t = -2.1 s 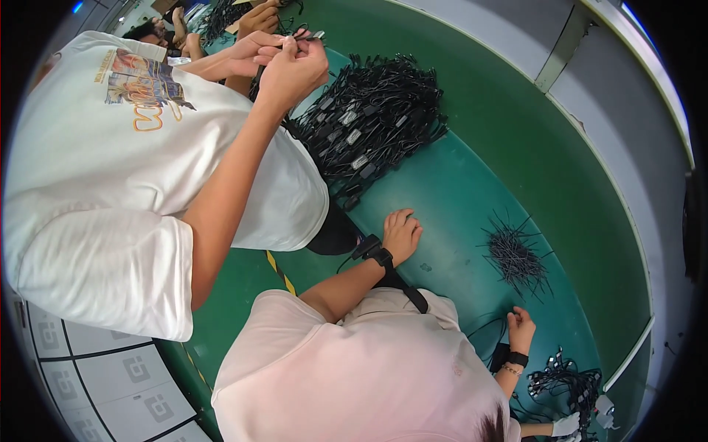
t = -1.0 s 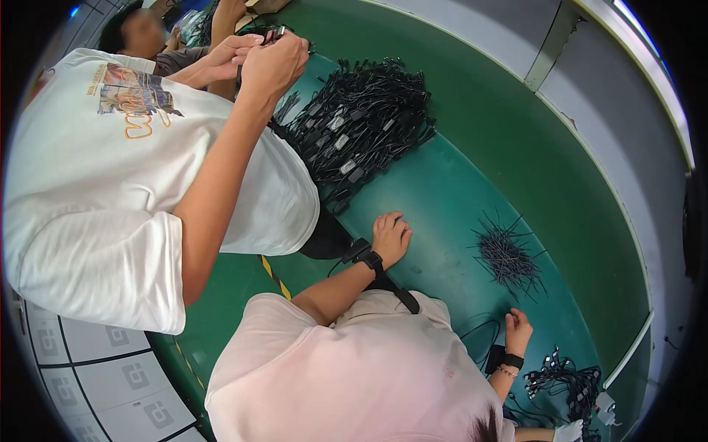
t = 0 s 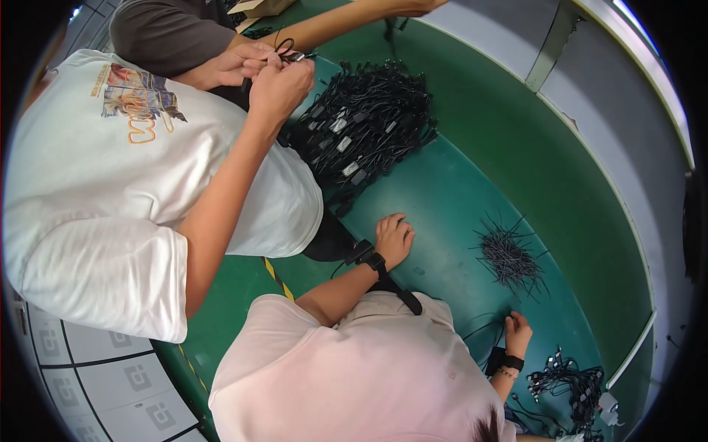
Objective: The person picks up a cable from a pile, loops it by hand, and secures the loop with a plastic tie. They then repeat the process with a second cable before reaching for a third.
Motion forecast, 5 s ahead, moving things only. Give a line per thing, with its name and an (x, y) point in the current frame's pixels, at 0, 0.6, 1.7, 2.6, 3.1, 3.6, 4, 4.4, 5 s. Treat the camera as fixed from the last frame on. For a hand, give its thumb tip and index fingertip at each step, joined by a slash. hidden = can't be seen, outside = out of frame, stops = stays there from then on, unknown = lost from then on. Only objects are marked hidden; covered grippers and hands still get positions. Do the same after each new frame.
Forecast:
bunch of black USB cables: hidden hidden hidden (657, 337) (657, 337) (651, 334) (650, 332) (650, 328) (645, 327)

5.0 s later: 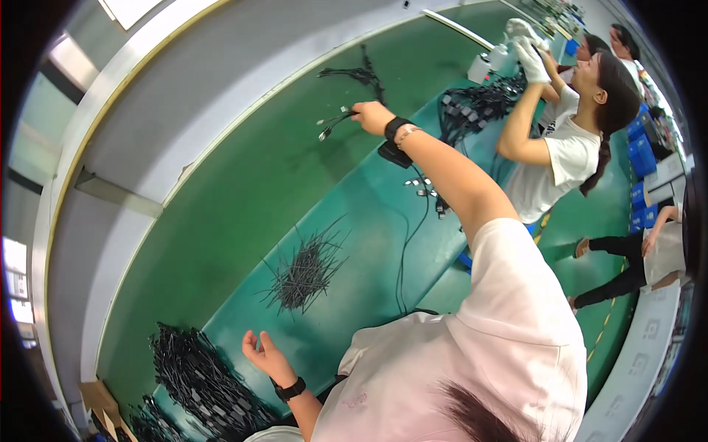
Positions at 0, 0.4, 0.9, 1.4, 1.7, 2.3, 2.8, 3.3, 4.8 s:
bunch of black USB cables: (376, 87) (377, 100) (368, 104) (352, 110) (351, 110) (324, 155) (360, 210) (320, 250) (229, 360)
left hand: (261, 336)/(251, 332) (263, 354)/(255, 352) (263, 354)/(254, 352) (259, 324)/(249, 320) (263, 326)/(252, 321) (262, 337)/(252, 333) (305, 315)/(296, 309) (365, 261)/(390, 264) (273, 391)/(280, 385)
right hand: (354, 114)/(355, 112) (358, 137)/(359, 133) (349, 135)/(347, 130) (329, 145)/(326, 139) (334, 149)/(332, 144) (357, 172)/(355, 168) (423, 297)/(421, 297) (399, 304)/(392, 305) (271, 311)/(276, 309)

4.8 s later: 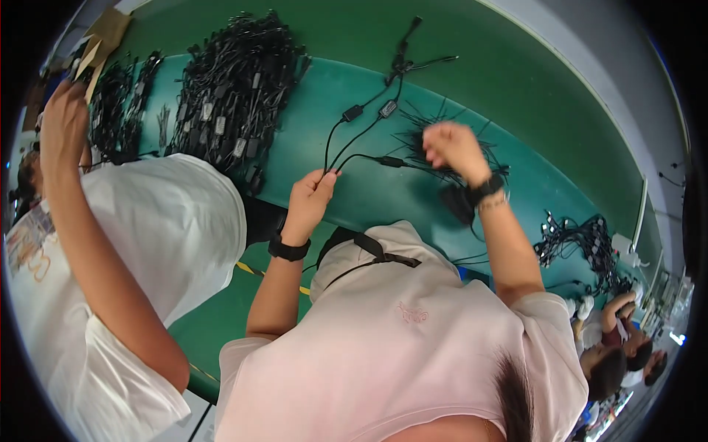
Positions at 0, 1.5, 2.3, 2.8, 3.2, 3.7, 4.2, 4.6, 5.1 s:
bunch of black USB cables: (370, 113) (369, 131) stops
black USB cable with inline controller: (389, 161) (371, 136) (324, 108) (369, 89) (329, 74) (303, 127) (325, 180) (347, 176) (357, 158)
left hand: (330, 173)/(337, 176) (324, 159)/(314, 142) (300, 110)/(320, 101) (299, 83)/(308, 74) (315, 84)/(322, 83) (228, 77)/(263, 63) (293, 151)/(335, 175) (337, 146)/(370, 152) (316, 110)/(352, 99)
right hand: (426, 132)/(423, 135) (376, 98)/(370, 88) (393, 42)/(395, 26) (440, 115)/(436, 114) outside (416, 141)/(398, 115) (421, 97)/(418, 44) (446, 60)/(420, 46) (388, 133)/(387, 112)

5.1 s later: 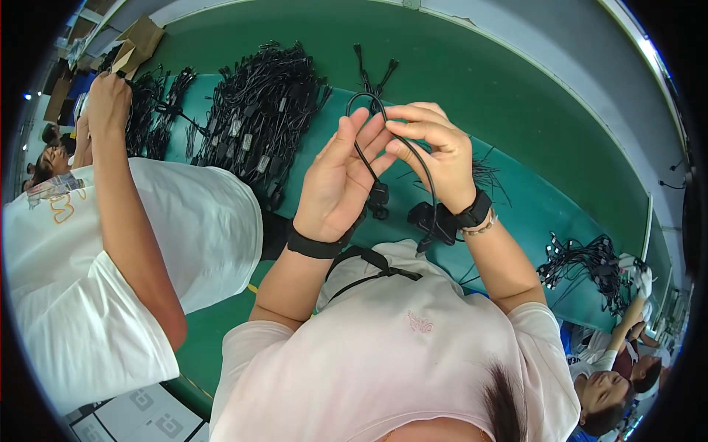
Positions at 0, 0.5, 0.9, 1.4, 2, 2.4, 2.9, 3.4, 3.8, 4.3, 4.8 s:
black USB cable with inline controller: (370, 160) (381, 185) (413, 197) (379, 177) (381, 178) (384, 194) (390, 175) (393, 166) (409, 133) (399, 155) (403, 161)
left hand: (340, 121)/(367, 116) (359, 152)/(385, 145) (400, 195)/(412, 195) (342, 143)/(362, 142) (326, 142)/(344, 147) (359, 137)/(379, 151) (377, 136)/(392, 147) (382, 122)/(382, 129) (398, 128)/(383, 102) (396, 140)/(410, 147) (397, 155)/(414, 160)
right hand: (394, 141)/(393, 124) (404, 163)/(404, 145) (494, 123)/(480, 115) (431, 151)/(419, 157) (445, 157)/(437, 151) (411, 163)/(410, 159) (399, 154)/(401, 149) (398, 153)/(397, 151) (401, 148)/(395, 145) (406, 132)/(414, 140) (406, 139)/(406, 147)

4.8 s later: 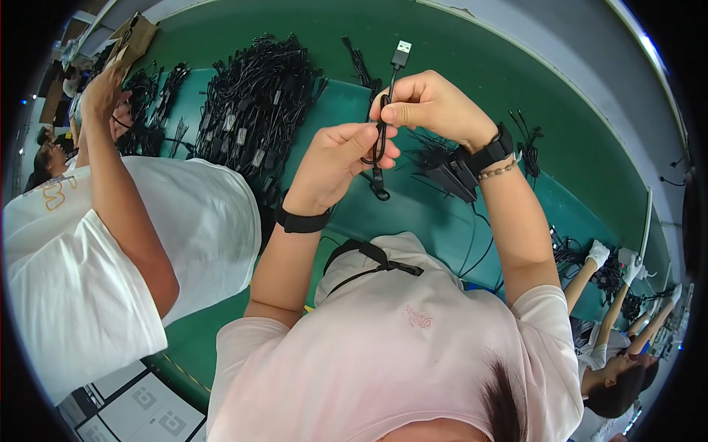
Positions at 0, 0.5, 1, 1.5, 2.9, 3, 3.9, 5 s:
black USB cable with inline controller: (381, 135) (375, 129) (360, 118) (370, 108) (386, 76) (384, 76) (322, 97) (384, 144)
left hand: (374, 128)/(393, 135) (365, 121)/(384, 127) (354, 103)/(375, 110) (362, 94)/(384, 102) (384, 104)/(375, 99) (385, 104)/(374, 99) (313, 106)/(335, 128) (382, 129)/(391, 145)
right hand: (382, 112)/(384, 122) (376, 77)/(371, 85) (360, 81)/(360, 89) (371, 79)/(370, 89) (407, 39)/(385, 63) (407, 40)/(385, 62) (468, 106)/(460, 103) (439, 151)/(440, 152)

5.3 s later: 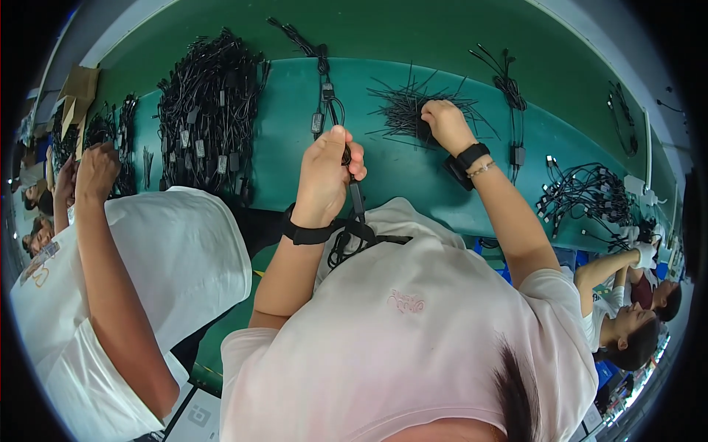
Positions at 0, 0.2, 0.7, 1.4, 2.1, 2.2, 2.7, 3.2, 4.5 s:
black USB cable with inline controller: (344, 149) (343, 156) (320, 149) (274, 118) (325, 156) (350, 130) (408, 130) (413, 131) (412, 139)
black plastic twist tie: hidden hidden (451, 99) (377, 113) (397, 151) (421, 142) (419, 140) (380, 130) (418, 132)
left hand: (337, 127)/(350, 141) (334, 126)/(347, 138) (297, 92)/(310, 99) (173, 81)/(166, 86) (292, 88)/(300, 104) (344, 111)/(356, 131) (401, 137)/(407, 161) (394, 128)/(407, 156) (392, 145)/(402, 142)
right hand: (426, 113)/(427, 112) (433, 111)/(432, 106) (439, 113)/(438, 115) (380, 134)/(371, 157) (402, 158)/(398, 161) (421, 152)/(414, 154) (427, 143)/(416, 130) (418, 140)/(402, 124) (422, 132)/(432, 142)

